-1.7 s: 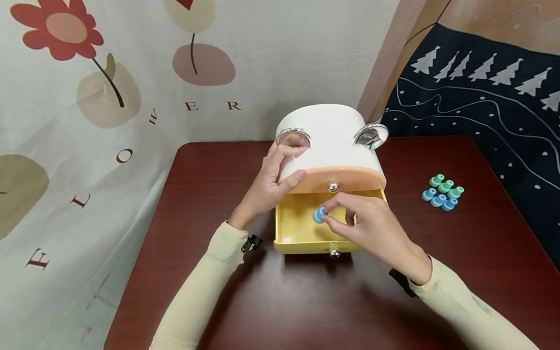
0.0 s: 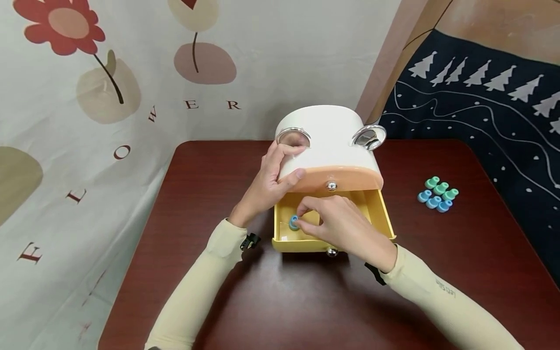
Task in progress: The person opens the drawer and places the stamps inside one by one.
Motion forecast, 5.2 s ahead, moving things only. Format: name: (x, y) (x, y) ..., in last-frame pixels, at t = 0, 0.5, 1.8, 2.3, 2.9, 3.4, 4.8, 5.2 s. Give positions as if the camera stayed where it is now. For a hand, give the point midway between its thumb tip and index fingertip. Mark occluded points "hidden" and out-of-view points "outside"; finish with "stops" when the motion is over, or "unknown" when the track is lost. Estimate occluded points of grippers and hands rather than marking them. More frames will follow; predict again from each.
right hand: (291, 221) (327, 212) (409, 184) (416, 186) (413, 192) (420, 192) stops

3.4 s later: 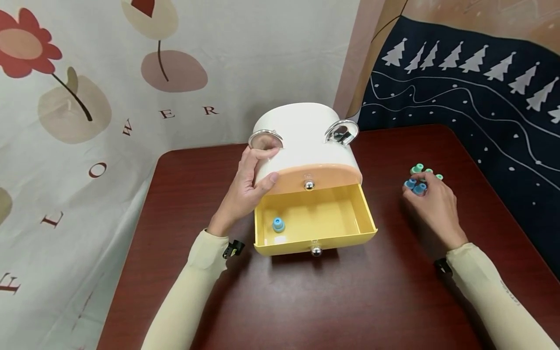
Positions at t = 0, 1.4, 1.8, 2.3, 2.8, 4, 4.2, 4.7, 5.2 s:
blue stamp: (409, 185) (405, 188) (405, 190) (403, 191) (391, 185) (336, 203) (329, 206) (311, 219) (299, 219)
right hand: (403, 182) (403, 186) (403, 185) (400, 187) (388, 183) (335, 207) (327, 210) (306, 222) (293, 223)

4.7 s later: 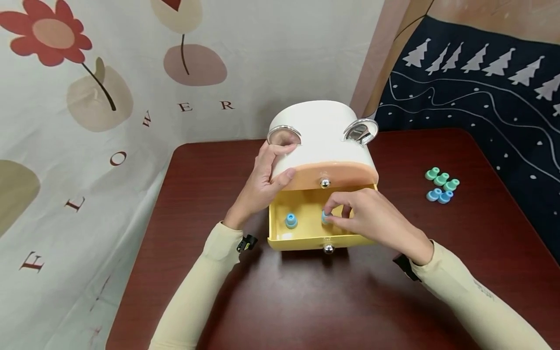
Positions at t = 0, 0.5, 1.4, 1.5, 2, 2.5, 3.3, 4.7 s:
blue stamp: (326, 217) (313, 217) stops
right hand: (320, 220) (307, 220) (306, 221) (306, 220) (321, 214) (335, 205) (364, 198) (408, 191)

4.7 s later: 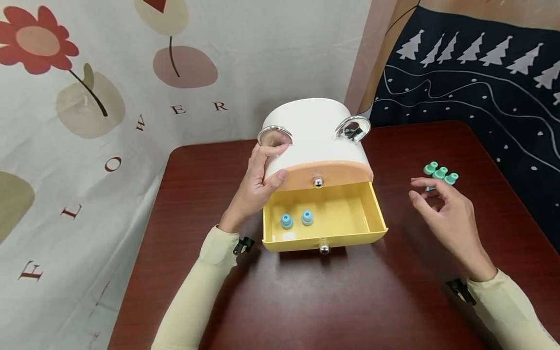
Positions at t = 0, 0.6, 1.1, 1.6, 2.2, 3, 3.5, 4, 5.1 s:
blue stamp: (430, 189) (430, 189) (430, 189) (430, 189) (431, 189) (418, 197) (408, 201) (404, 196) (358, 199)
right hand: (404, 188) (418, 188) (422, 189) (427, 188) (429, 188) (415, 196) (407, 201) (404, 197) (357, 203)

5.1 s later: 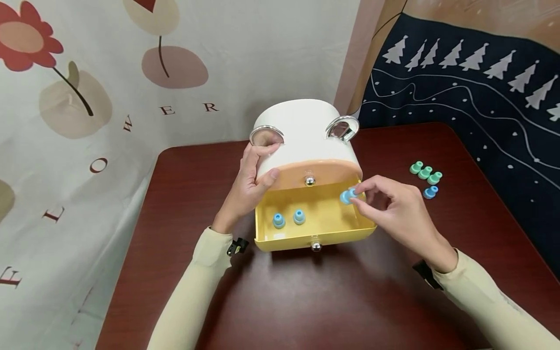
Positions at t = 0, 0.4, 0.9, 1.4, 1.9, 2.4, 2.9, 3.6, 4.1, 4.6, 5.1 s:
blue stamp: (348, 196) (332, 204) (323, 211) stops
right hand: (348, 201) (330, 207) (317, 214) (317, 213) (317, 214) (326, 203) (349, 194) (369, 186) (396, 182) (409, 185) (417, 187)

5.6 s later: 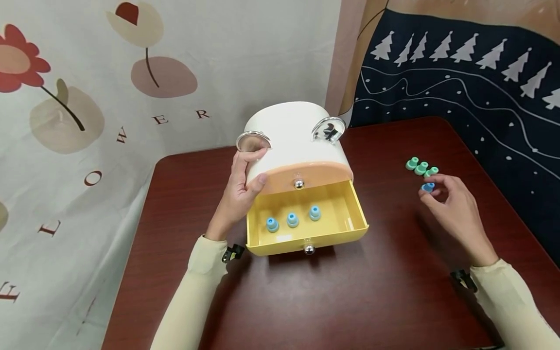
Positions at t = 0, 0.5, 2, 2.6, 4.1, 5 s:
blue stamp: (427, 188) (427, 189) (415, 198) (411, 200) (385, 194) (359, 194)
right hand: (417, 187) (419, 187) (413, 197) (408, 198) (385, 194) (359, 194)

